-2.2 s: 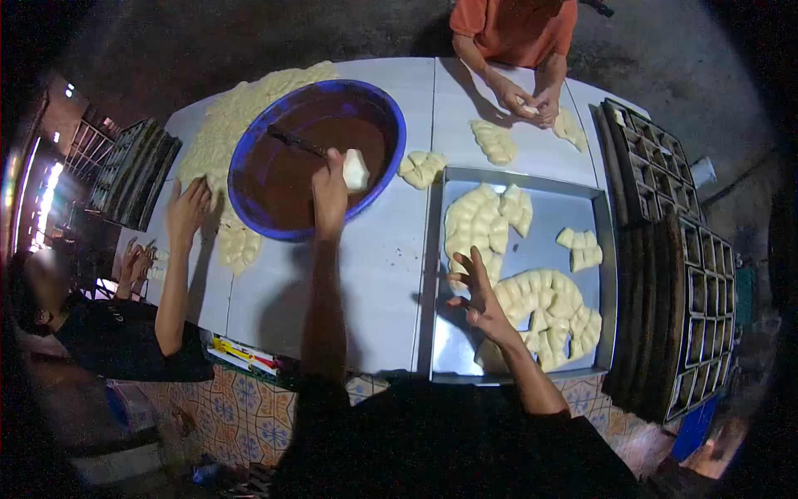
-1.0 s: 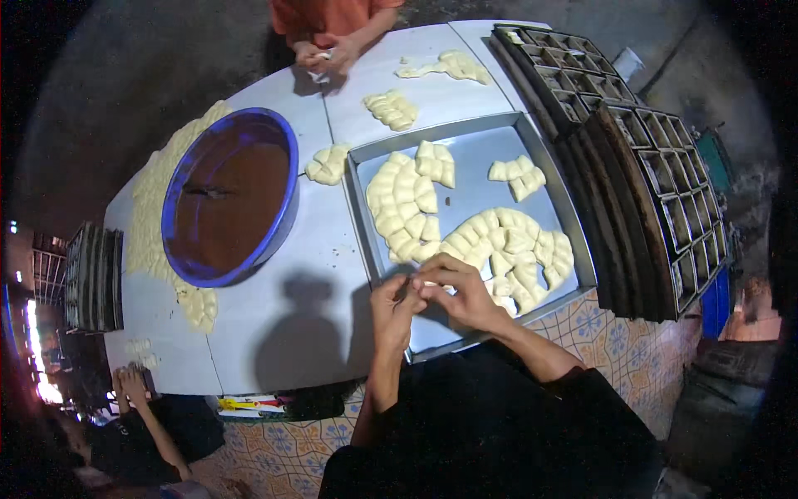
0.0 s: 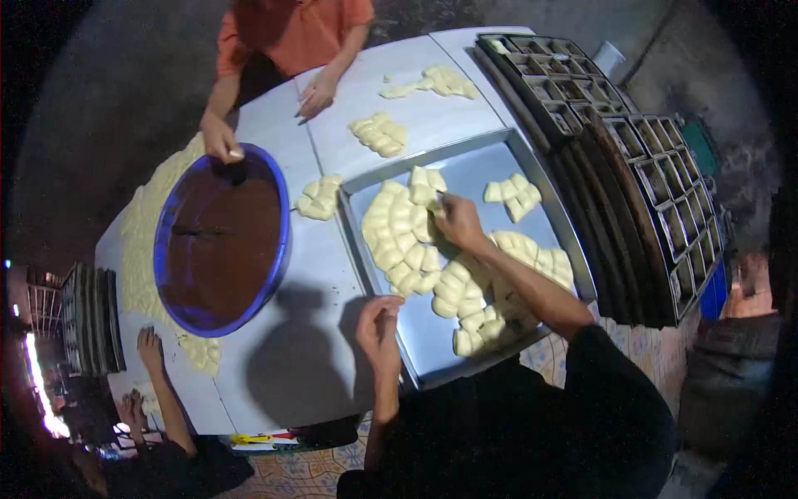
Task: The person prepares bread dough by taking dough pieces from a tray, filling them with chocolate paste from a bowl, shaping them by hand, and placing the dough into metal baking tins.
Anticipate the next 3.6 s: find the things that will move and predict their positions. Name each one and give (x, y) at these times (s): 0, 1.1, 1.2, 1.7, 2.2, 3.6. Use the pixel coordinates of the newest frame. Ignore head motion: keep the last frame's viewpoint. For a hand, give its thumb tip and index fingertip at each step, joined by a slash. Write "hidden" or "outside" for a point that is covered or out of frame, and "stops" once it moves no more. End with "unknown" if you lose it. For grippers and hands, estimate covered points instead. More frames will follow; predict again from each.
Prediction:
pale dough piece: (436, 206) (264, 239) (283, 248) (382, 291) (437, 322) hidden
left hand: (392, 307)/(392, 297) (235, 225)/(255, 222) (250, 207)/(255, 223) (337, 289)/(363, 275) (428, 314)/(428, 317) (385, 314)/(381, 301)
right hand: (437, 212)/(443, 204) (415, 316)/(392, 253) (410, 305)/(395, 254) (405, 283)/(396, 284) (436, 330)/(427, 314) (433, 258)/(443, 241)

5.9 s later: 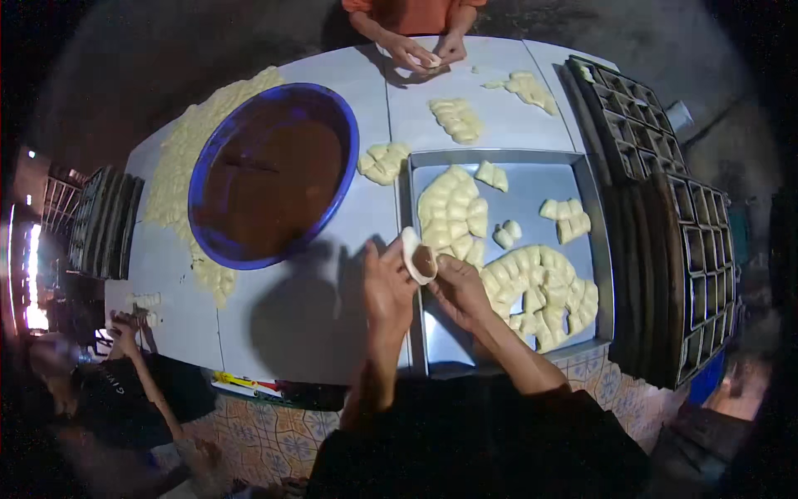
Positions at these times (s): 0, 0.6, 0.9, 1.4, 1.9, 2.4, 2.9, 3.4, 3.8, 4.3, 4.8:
pale dough piece: (503, 237) (503, 237) (503, 237) (503, 237) (541, 250) (696, 303) stops
pale dough piece: (512, 230) (512, 230) (512, 230) (512, 230) (546, 248) hidden hidden hidden hidden hidden hidden
pale dough piece: (418, 256) (458, 315) (471, 327) (509, 223) (555, 248) hidden hidden hidden hidden hidden hidden
pale dough piece: hidden hidden hidden hidden hidden hidden hidden (554, 292) (496, 320) (462, 322) (318, 192)
left hand: (365, 239)/(406, 230) (454, 298)/(451, 302) (470, 304)/(456, 273) (415, 292)/(413, 284) (416, 292)/(418, 284) (422, 286)/(423, 277) (429, 304)/(432, 299) (481, 321)/(485, 313) (476, 317)/(483, 301) (454, 313)/(456, 308) (284, 180)/(331, 175)
right hand: (442, 258)/(426, 248) (461, 315)/(457, 302) (472, 299)/(462, 282) (517, 229)/(516, 213) (537, 255)/(545, 228) (697, 297)/(717, 283) (541, 305)/(543, 286) (556, 301)/(563, 288) (518, 314)/(515, 295) (464, 311)/(453, 289) (453, 309)/(442, 241)

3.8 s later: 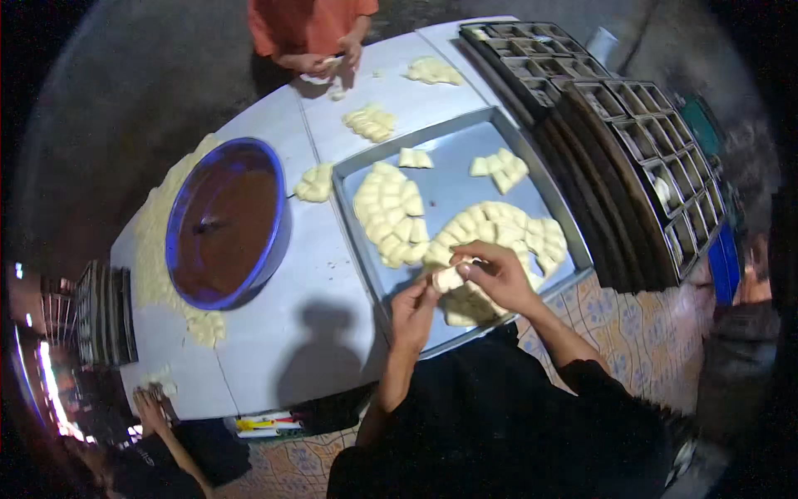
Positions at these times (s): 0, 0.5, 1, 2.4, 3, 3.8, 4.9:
pale dough piece: (448, 278) (411, 285) (262, 215) (432, 276) (439, 197) stops
pale dough piece: hidden (421, 160) (421, 160) (421, 160) (424, 159) (399, 269) (370, 257)
left hand: (432, 283)/(436, 267) (405, 283)/(407, 278) (232, 213)/(272, 200) (426, 274)/(412, 259) (367, 279)/(364, 272) (399, 275)/(400, 268) (324, 262)/(361, 250)
right hand: (464, 264)/(456, 248) (402, 273)/(390, 259) (392, 274)/(379, 225) (428, 264)/(422, 243) (438, 172)/(436, 154) (404, 250)/(393, 236) (391, 260)/(385, 251)

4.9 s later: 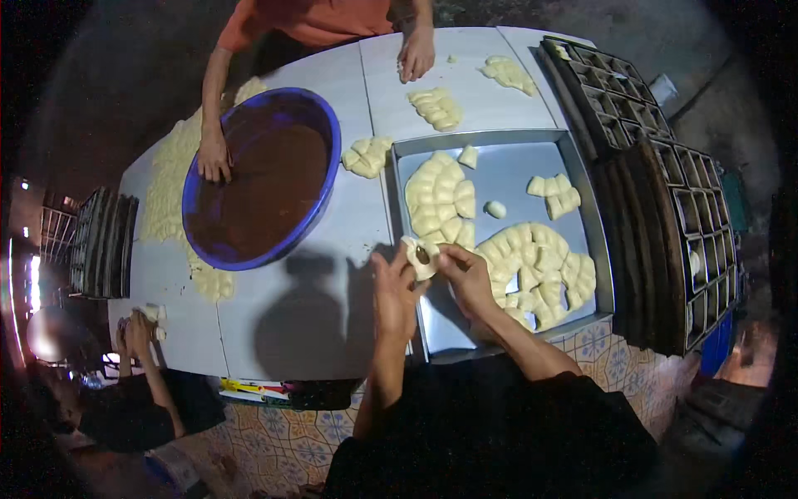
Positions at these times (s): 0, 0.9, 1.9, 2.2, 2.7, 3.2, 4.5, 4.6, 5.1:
pale dough piece: (495, 210) (495, 210) (495, 210) (495, 210) (495, 210) (495, 210) (495, 210) (495, 210) (554, 216)
pale dough piece: (420, 258) (481, 272) (506, 198) (506, 198) (506, 198) (506, 198) (506, 198) (506, 198) (555, 211)
pale dough piece: (468, 156) (468, 156) (444, 254) (450, 280) (430, 257) (413, 237) (508, 196) (502, 198) (553, 210)
left hand: (370, 252)/(405, 243) (459, 297)/(437, 257) (436, 269)/(426, 247) (435, 275)/(441, 261) (279, 142)/(296, 167) (402, 231)/(402, 214) (427, 278)/(427, 266) (428, 279)/(430, 270) (426, 271)/(423, 264)
right hand: (435, 263)/(430, 250) (484, 270)/(469, 254) (448, 255)/(445, 235) (442, 279)/(430, 258) (443, 259)/(434, 214) (430, 241)/(421, 231) (521, 204)/(512, 184) (515, 209)/(508, 186) (543, 218)/(553, 183)

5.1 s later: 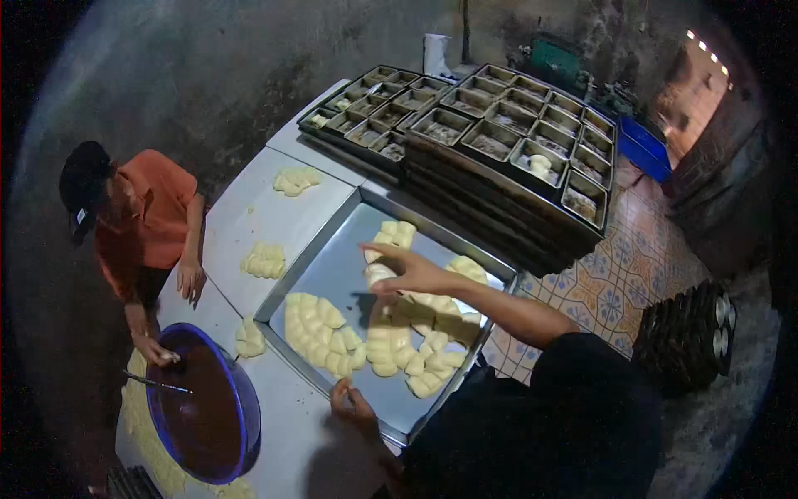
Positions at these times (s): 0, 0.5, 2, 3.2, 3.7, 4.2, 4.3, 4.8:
pale dough piece: (378, 278) (485, 153) stops
pale dough piece: (379, 271) (492, 147) hidden hidden hidden hidden hidden hidden
pale dough piece: hidden hidden (235, 389) (329, 402) (336, 302) (332, 311) stops
pale dough piece: hidden hidden hidden hidden (367, 253) (362, 262) (344, 304) (334, 389)
left hand: (348, 386)/(343, 382) (354, 383)/(348, 376) (210, 412)/(231, 376) (344, 385)/(345, 383) (351, 383)/(316, 372) (337, 391)/(330, 384) (341, 385)/(331, 376) (340, 396)/(336, 383)
right hand: (372, 288)/(360, 253) (488, 129)/(500, 99) (326, 391)/(299, 355) (349, 385)/(338, 378) (357, 314)/(343, 300) (364, 278)/(361, 265) (350, 316)/(341, 298) (331, 395)/(318, 385)

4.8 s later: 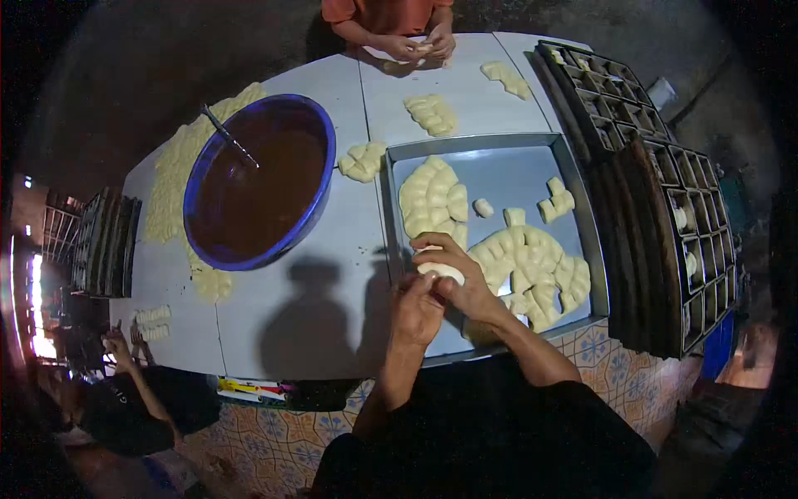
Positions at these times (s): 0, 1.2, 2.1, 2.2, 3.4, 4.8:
pale dough piece: (439, 269) (425, 256) (493, 199) stops
pale dough piece: hidden hidden hidden hidden (333, 179) (451, 276)
left hand: (424, 278)/(429, 264) (426, 271)/(413, 243) (420, 262)/(410, 244) (414, 264)/(405, 247) (305, 177)/(322, 176) (449, 269)/(440, 259)
right hand: (432, 273)/(421, 253) (433, 276)/(428, 253) (504, 203)/(495, 194) (509, 201)/(501, 190) (447, 269)/(428, 214) (452, 263)/(450, 249)

